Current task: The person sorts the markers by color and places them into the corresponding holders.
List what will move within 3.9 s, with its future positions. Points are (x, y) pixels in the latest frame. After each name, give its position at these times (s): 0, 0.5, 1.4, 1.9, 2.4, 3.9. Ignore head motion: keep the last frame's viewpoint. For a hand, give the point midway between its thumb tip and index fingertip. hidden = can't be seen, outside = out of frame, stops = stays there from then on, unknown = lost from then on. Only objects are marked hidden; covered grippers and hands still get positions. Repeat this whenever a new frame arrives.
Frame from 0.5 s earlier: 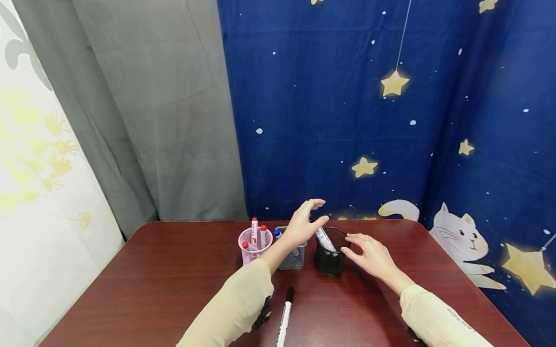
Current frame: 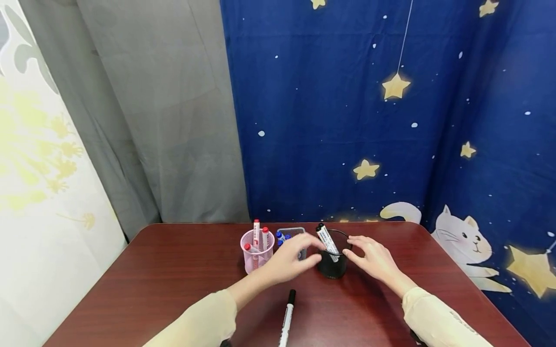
white marker with black cap: (288, 321) (288, 321) (288, 318) (284, 322) (302, 339) (329, 256)
left hand: (319, 255) (290, 319) (281, 342) outside (298, 342) (327, 250)

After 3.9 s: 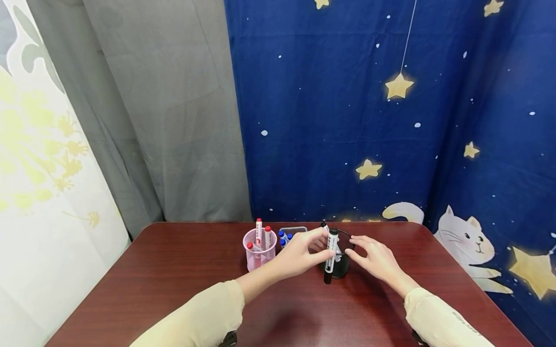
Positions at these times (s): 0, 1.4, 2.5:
white marker with black cap: (331, 255) (331, 232) (344, 248)
left hand: (329, 249) (330, 219) unknown

